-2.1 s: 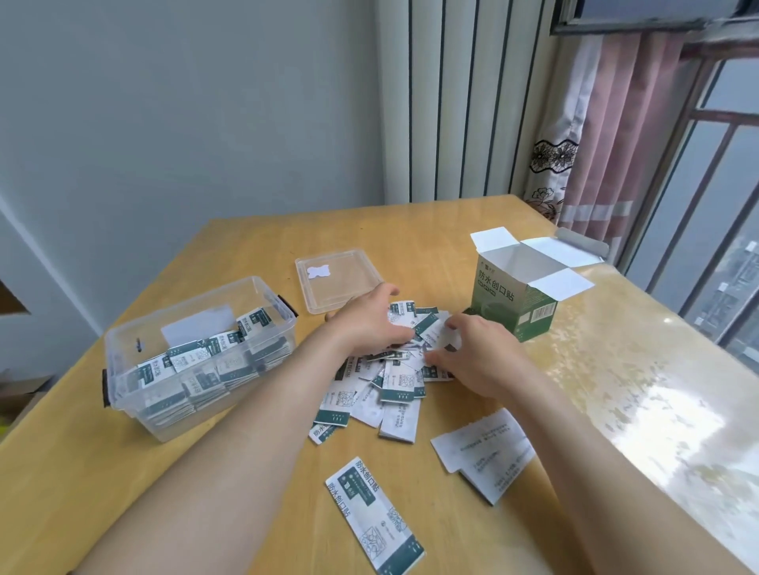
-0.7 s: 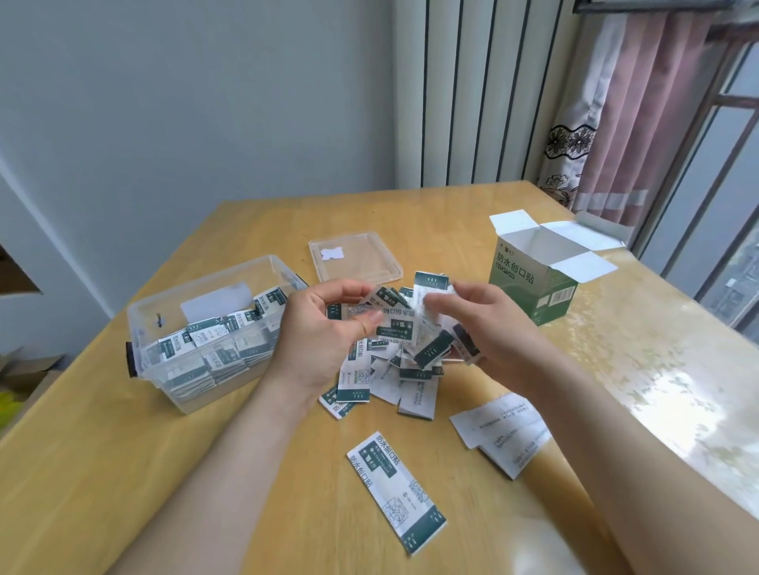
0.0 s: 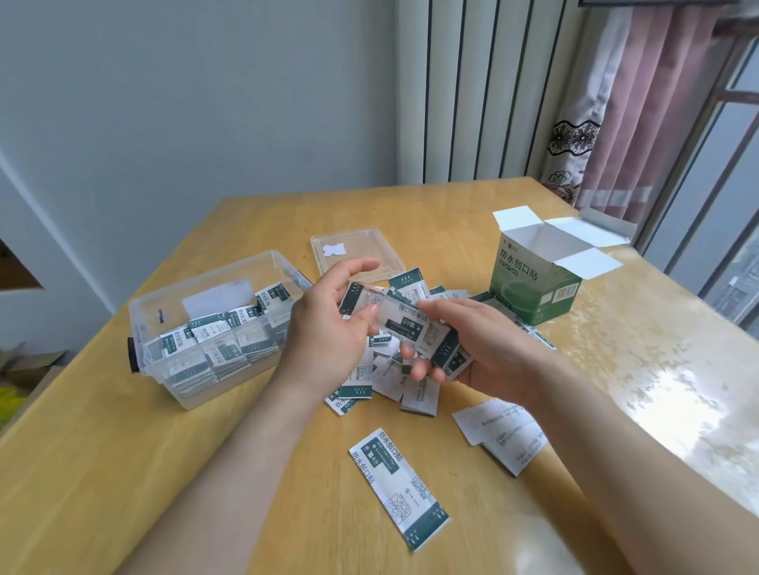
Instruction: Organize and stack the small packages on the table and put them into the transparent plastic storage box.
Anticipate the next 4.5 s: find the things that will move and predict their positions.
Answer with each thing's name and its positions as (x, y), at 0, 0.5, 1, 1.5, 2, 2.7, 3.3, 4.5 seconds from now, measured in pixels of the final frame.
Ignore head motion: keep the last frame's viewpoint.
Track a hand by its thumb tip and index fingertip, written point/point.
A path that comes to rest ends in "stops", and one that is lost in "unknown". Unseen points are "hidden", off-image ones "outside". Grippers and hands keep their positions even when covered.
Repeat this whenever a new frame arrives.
first stack of green-and-white bandage packets: (406, 322) (417, 330) (415, 329) (429, 308) (475, 291) (457, 299) (389, 315) (407, 317)
left hand: (382, 305)/(385, 260) (436, 360)/(422, 254) (446, 369)/(428, 284) (390, 379)/(379, 316) (412, 326)/(398, 290) (398, 337)/(364, 281) (377, 289)/(380, 300) (421, 290)/(418, 263)
right hand: (414, 305)/(393, 324) (399, 322)/(393, 338) (397, 335)/(379, 335) (430, 304)/(420, 323) (478, 285)/(463, 293) (455, 298)/(448, 292) (392, 308)/(382, 329) (400, 315)/(385, 315)

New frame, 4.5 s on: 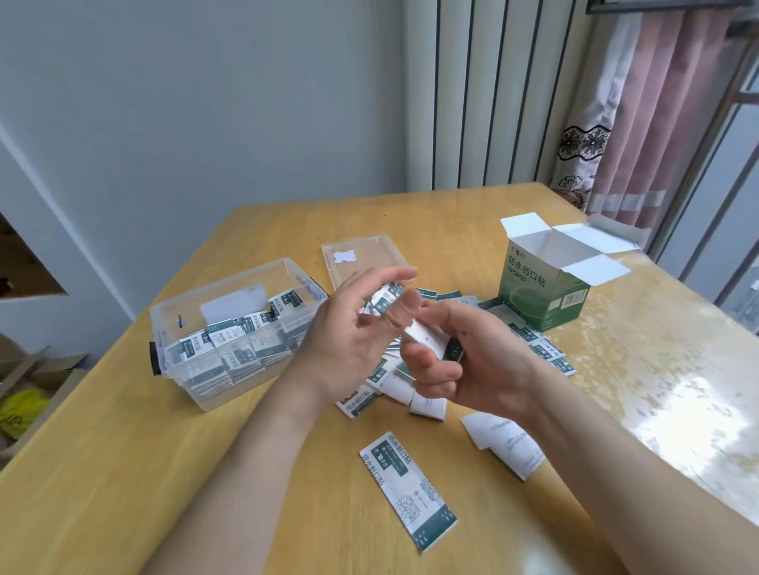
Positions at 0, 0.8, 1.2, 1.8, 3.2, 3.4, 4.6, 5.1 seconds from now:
first stack of green-and-white bandage packets: (415, 322) (394, 367) (411, 330) (384, 302) (233, 334) (235, 343) (271, 316) (192, 342)
left hand: (428, 297)/(425, 271) (382, 291)/(373, 340) (449, 391)/(431, 266) (418, 349)/(412, 271) (158, 285)/(188, 281) (173, 304)/(203, 314) (201, 287)/(242, 296) (423, 355)/(393, 326)
right hand: (408, 321)/(393, 321) (379, 371)/(392, 365) (403, 327)/(409, 326) (373, 310)/(361, 309) (205, 331)/(216, 321) (225, 325)/(231, 318) (265, 285)/(246, 288) (437, 344)/(458, 306)

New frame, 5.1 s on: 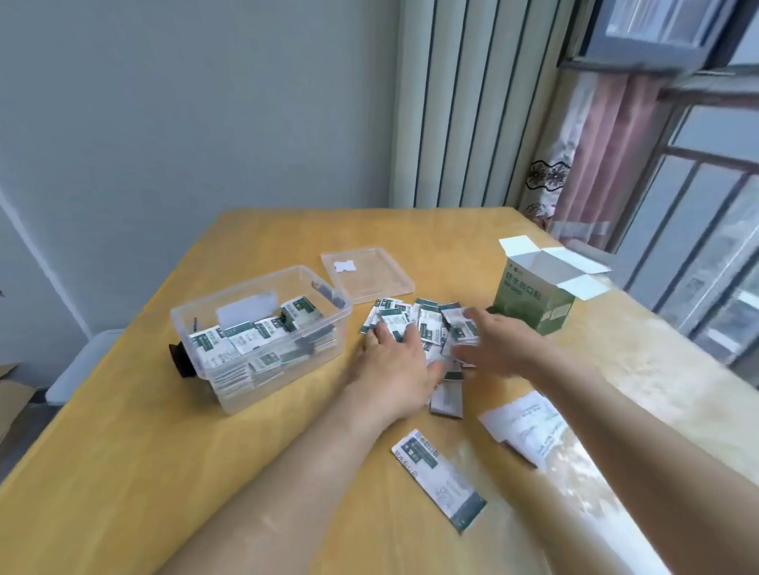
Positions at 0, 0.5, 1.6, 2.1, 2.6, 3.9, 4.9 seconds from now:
second stack of green-and-white bandage packets: hidden (433, 335) (467, 304) (494, 301) (467, 340) (465, 302) (482, 306)
left hand: (440, 359)/(406, 332) (414, 327)/(422, 325) (453, 306)/(434, 290) (469, 370)/(460, 349) (433, 344)/(457, 336) (464, 330)/(463, 318) (465, 327)/(444, 287)
right hand: (450, 349)/(464, 315) (458, 346)/(439, 334) (471, 301)/(466, 300) (501, 295)/(494, 291) (453, 328)/(442, 337) (452, 304)/(443, 320) (472, 290)/(469, 300)

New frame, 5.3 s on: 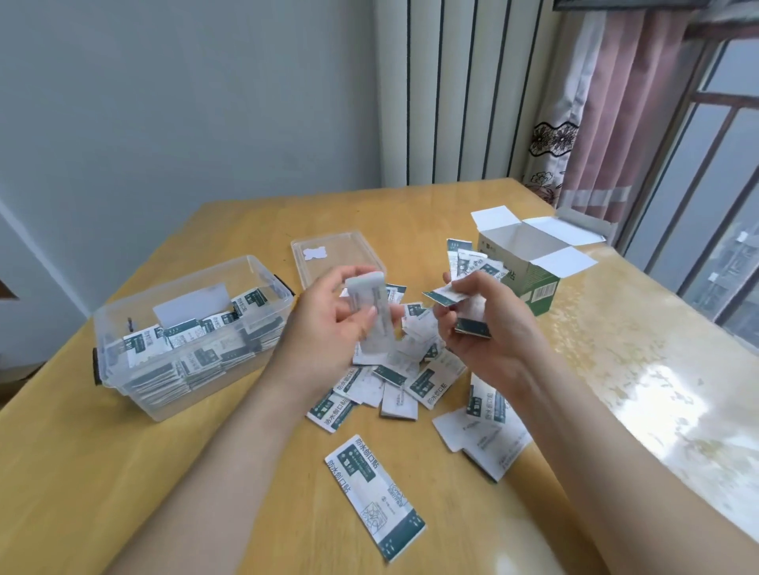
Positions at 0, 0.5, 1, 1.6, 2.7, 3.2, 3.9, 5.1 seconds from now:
second stack of green-and-white bandage packets: (470, 288) (413, 318) (411, 342) (406, 338) (391, 360) (460, 307) (471, 302) (452, 302)
single green-and-white bandage packet: (375, 498) (375, 498) (375, 498) (375, 498) (377, 362) hidden hidden hidden
left hand: (373, 308)/(384, 270) (400, 344)/(444, 322) (455, 401)/(434, 276) (433, 384)/(429, 289) (378, 371)/(385, 360) (451, 370)/(404, 318) (451, 317)/(442, 294) (409, 317)/(412, 314)
right hand: (443, 292)/(438, 284) (412, 267)/(372, 310) (379, 332)/(372, 338) (379, 336)/(369, 335) (367, 320)/(363, 365) (453, 307)/(443, 316) (471, 312)/(459, 316) (421, 287)/(420, 301)

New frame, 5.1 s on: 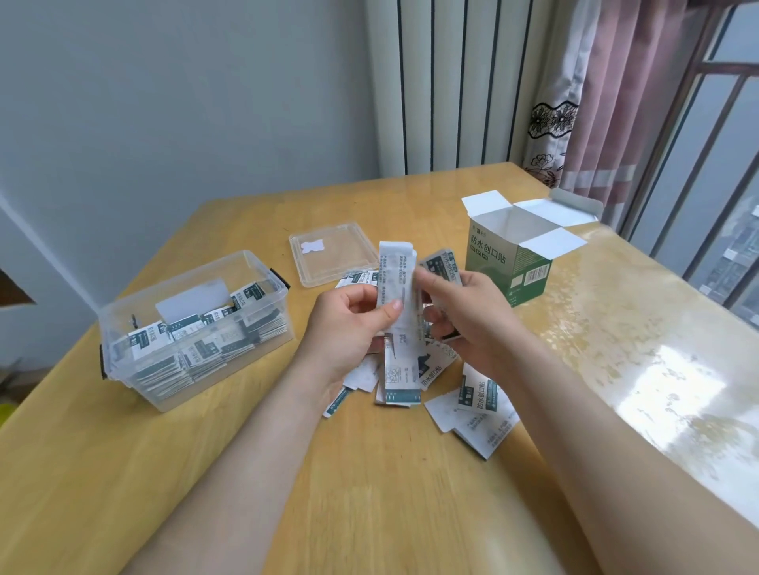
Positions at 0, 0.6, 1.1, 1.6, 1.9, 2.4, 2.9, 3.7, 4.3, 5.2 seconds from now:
second stack of green-and-white bandage packets: (441, 287) (422, 314) (414, 334) (411, 321) (395, 320) (363, 351) (368, 328) (350, 309) (190, 267) (196, 328)
left hand: (400, 304)/(403, 301) (374, 306)/(417, 294) (429, 369)/(434, 265) (436, 356)/(421, 281) (389, 263)/(399, 293) (352, 291)/(343, 323) (374, 262)/(366, 255) (382, 345)/(365, 283) (111, 274)/(132, 275) (123, 337)/(151, 351)
right hand: (411, 274)/(410, 287) (402, 283)/(379, 297) (381, 314)/(373, 318) (400, 320)/(375, 307) (398, 322)/(372, 313) (348, 350)/(361, 345) (350, 337)/(364, 334) (327, 318)/(319, 330) (167, 295)/(189, 282) (178, 336)/(202, 303)

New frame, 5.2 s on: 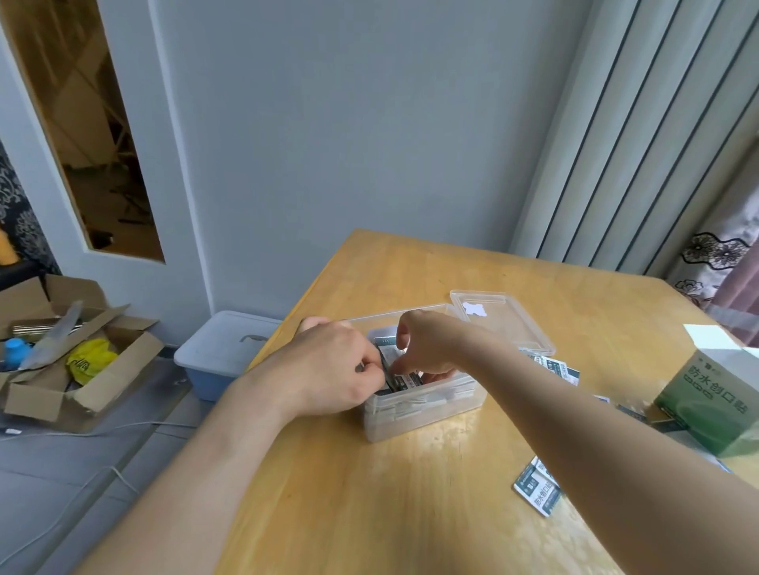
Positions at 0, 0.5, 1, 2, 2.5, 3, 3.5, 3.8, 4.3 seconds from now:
small bunch of green-and-white bandage packets: hidden hidden hidden (607, 474) (625, 493) (628, 459) (656, 421) (639, 438) (635, 435)
loose handful of bandage packets: hidden hidden hidden (554, 382) (554, 382) (555, 398) (559, 401) (569, 407) (560, 363)
left hand: (372, 362)/(368, 377) (372, 363)/(366, 378) (406, 356)/(360, 383) (601, 428)/(570, 393) (629, 511)/(592, 416) (624, 479)/(583, 407) (593, 460)/(595, 388) (597, 452)/(614, 415) (587, 387)/(602, 354)
right hand: (388, 369)/(403, 342) (391, 363)/(396, 338) (394, 348)/(391, 331) (615, 451)/(612, 404) (628, 492)/(613, 419) (655, 457)/(631, 410) (652, 420)/(658, 422) (642, 423)/(635, 439) (647, 426)/(617, 414)

